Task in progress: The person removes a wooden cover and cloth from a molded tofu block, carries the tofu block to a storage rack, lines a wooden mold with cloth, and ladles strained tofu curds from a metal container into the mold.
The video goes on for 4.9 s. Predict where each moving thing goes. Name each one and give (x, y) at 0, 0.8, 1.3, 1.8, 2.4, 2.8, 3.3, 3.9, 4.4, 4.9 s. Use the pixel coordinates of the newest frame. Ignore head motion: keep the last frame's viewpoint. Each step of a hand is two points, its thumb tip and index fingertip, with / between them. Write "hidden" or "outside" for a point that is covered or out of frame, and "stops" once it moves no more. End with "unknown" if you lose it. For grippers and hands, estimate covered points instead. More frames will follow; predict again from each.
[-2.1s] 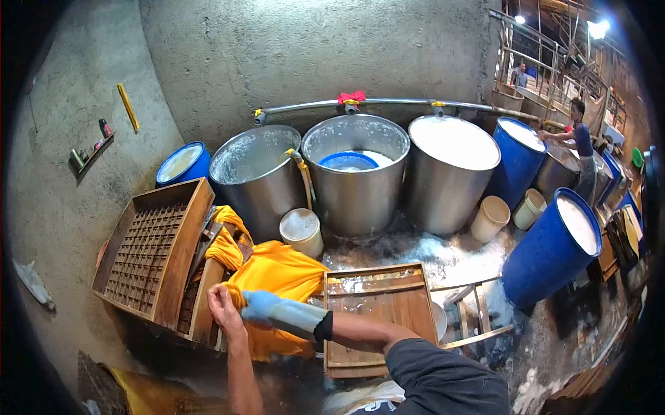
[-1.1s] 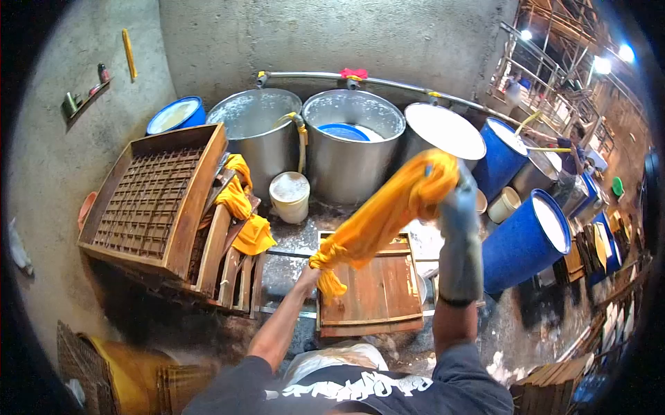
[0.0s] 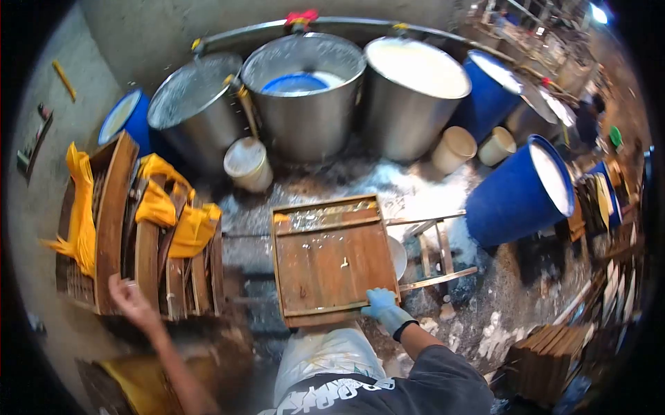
brown wooden cover board: (335, 268) (328, 255) (212, 209) (92, 197) (77, 228) (83, 230) stops
yellow woven bamboo mat: hidden hidden hidden hidden hidden hidden (333, 304) (333, 304) (333, 304) (331, 268)
yellow lining cloth: hidden hidden (316, 268) (316, 268) (316, 268) (316, 268) (331, 250) (330, 229) (399, 226) (310, 270)
left hand: (129, 283)/(114, 276) (265, 299)/(273, 304) (133, 271)/(144, 276) (43, 241)/(45, 241) (185, 376)/(191, 379) (214, 355)/(218, 359) (309, 300)/(305, 297) (312, 271)/(306, 268) (255, 308)/(256, 313) (295, 304)/(300, 308)
right hand: (365, 310)/(371, 298) (369, 287)/(374, 279) (286, 336)/(281, 327) (70, 275)/(74, 262) (54, 305)/(53, 293) (256, 316)/(263, 312) (348, 300)/(352, 298) (355, 254)/(356, 246) (422, 274)/(423, 272) (399, 300)/(400, 301)

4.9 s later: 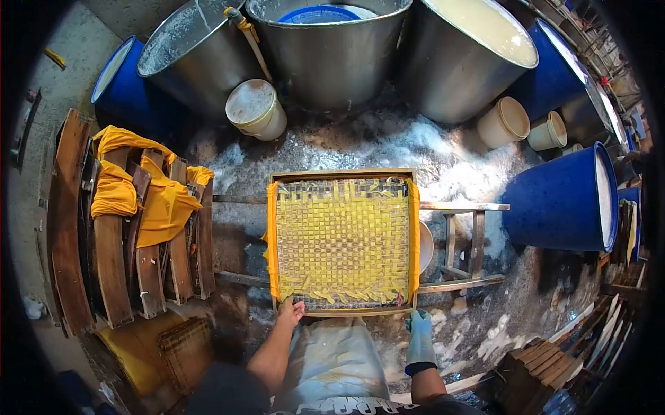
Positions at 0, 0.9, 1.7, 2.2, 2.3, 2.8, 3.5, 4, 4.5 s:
yellow woven bamboo mat: (343, 244) (347, 243) (37, 254) stops
yellow lining cloth: (414, 239) (414, 239) (414, 239) (414, 239) (414, 239) (414, 239) (341, 244) (341, 244) (339, 232)
left hand: (291, 296)/(297, 299) (280, 289)/(281, 272) (97, 348)/(98, 343) (228, 369)/(232, 369) (234, 353)/(238, 354) (282, 304)/(276, 305) (281, 250)/(275, 232) (272, 289)/(267, 279) (270, 281)/(269, 270)
right hand: (414, 311)/(415, 311) (415, 283)/(413, 281) (53, 320)/(55, 308) (348, 365)/(358, 359) (380, 341)/(387, 337) (406, 299)/(415, 298) (403, 238)/(407, 219) (404, 304)/(416, 290) (378, 326)/(384, 320)

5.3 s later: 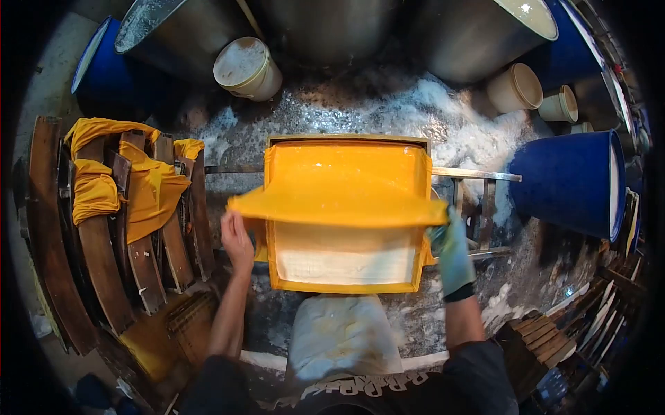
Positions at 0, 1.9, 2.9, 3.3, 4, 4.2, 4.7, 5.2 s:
yellow lining cloth: (345, 197) (426, 201) (270, 277) stops
yellow-stained wooden board: (192, 327) (192, 327) (192, 327) (201, 336) (223, 358) (233, 358) (233, 360) (254, 342)
left hand: (237, 217)/(238, 213) (272, 279)/(260, 269) (179, 347)/(185, 343) (177, 342)/(185, 337) (208, 385)/(209, 381) (210, 395)/(210, 389) (199, 392)/(200, 388) (217, 371)/(224, 370)
right hand: (451, 206)/(439, 205) (436, 245)/(436, 239) (257, 339)/(259, 333) (257, 345)/(261, 340) (216, 334)/(217, 330) (232, 342)/(243, 341) (251, 356)/(260, 357) (281, 364)/(291, 363)

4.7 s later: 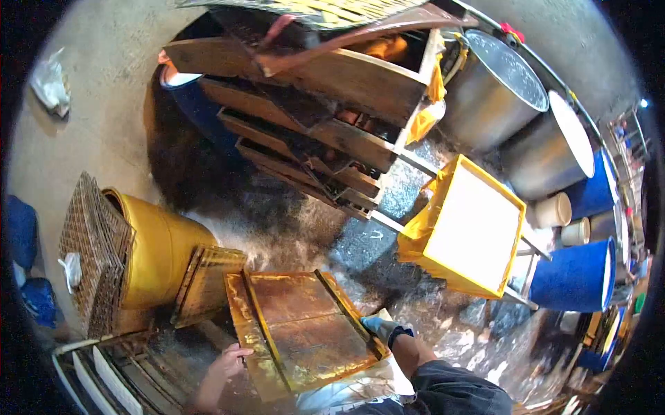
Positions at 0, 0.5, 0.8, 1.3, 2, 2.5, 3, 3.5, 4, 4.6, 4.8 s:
yellow lining cloth: (421, 233) (421, 233) (421, 233) (421, 233) (421, 233) (421, 233) (421, 233) (421, 233) (491, 250) (470, 230) (488, 231)
yellow-stained wooden board: (303, 330) (363, 310) (433, 292) (494, 235) (500, 215) (494, 211) (491, 209) (498, 216) (517, 233) (517, 233) (507, 217)
left hand: (250, 350)/(254, 345) (287, 332)/(294, 335) (360, 304)/(358, 304) (452, 225)/(446, 232) (476, 202)/(472, 190) (480, 193)/(477, 178) (479, 195)/(475, 178) (481, 197)/(479, 182) (532, 229)/(536, 223) (501, 184)/(498, 182) (463, 197)/(458, 184)
right hand: (362, 320)/(366, 326) (432, 316)/(433, 321) (493, 310)/(491, 314) (519, 269)/(515, 271) (516, 245)/(523, 239) (507, 226)/(518, 219) (507, 224)/(519, 217) (512, 227)/(522, 221) (509, 281)/(508, 278) (502, 281)/(497, 280) (525, 255)/(527, 256)

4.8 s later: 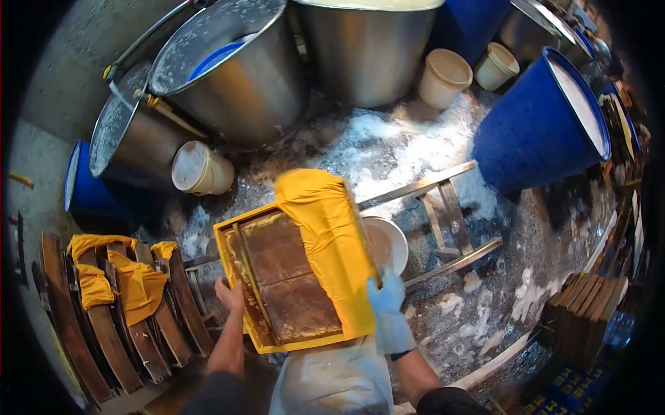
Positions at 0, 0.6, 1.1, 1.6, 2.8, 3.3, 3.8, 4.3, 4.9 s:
yellow lining cloth: (332, 244) (323, 256) (249, 281) (357, 251) (408, 226) (334, 191) (324, 192) (343, 164) hidden
slatted wooden mold: (299, 270) (298, 277) (211, 312) (321, 259) (347, 262) stops
yellow-stained wooden board: (283, 278) (267, 282) (198, 314) (291, 233) hidden hidden hidden hidden hidden
left hand: (239, 280)/(223, 275) (233, 304)/(235, 300) (165, 347)/(155, 339) (307, 341)/(291, 327) (298, 357)/(300, 354) (274, 358)/(276, 356) (265, 220)/(243, 207) (252, 209)/(244, 205) (263, 274)/(280, 276)
right hand: (370, 282)/(381, 273) (345, 279)/(367, 268) (275, 301)/(287, 290) (384, 312)/(391, 294) (422, 318)/(420, 313) (433, 289)/(447, 269) (390, 183)/(393, 174) (416, 172)/(416, 167) (427, 236)/(423, 239)

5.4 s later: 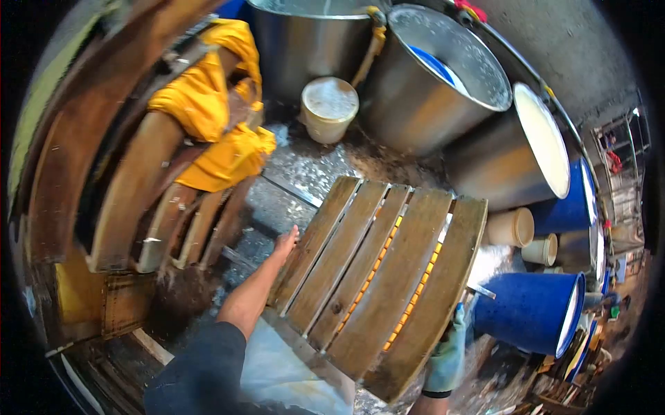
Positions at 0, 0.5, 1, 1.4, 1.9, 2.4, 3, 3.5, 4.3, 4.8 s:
yellow lining cloth: hidden (403, 288) (403, 288) (403, 288) (403, 288) (403, 288) (403, 288) (403, 288) (401, 299) (429, 309)
slatted wooden mold: (379, 280) (238, 201) (251, 200) (259, 198) stops
metal wire grid: hidden (404, 290) (404, 290) (412, 292) (407, 291) (374, 265) (270, 206) stops
left hand: (297, 230)/(302, 238) (208, 290)/(218, 293) (209, 293)/(211, 292) (349, 291)/(339, 282) (360, 273)/(348, 275) (305, 251)/(300, 249) (239, 340)/(237, 333) (307, 329)/(305, 326) (474, 289)/(477, 285) (495, 265)/(493, 262)
right hand: (461, 308)/(451, 299) (208, 188)/(214, 190) (342, 299)/(342, 291) (456, 323)/(453, 326) (453, 315)/(447, 319) (445, 287)/(438, 292) (327, 287)/(330, 265) (400, 366)/(402, 362) (419, 347)/(417, 344) (448, 376)/(445, 370)

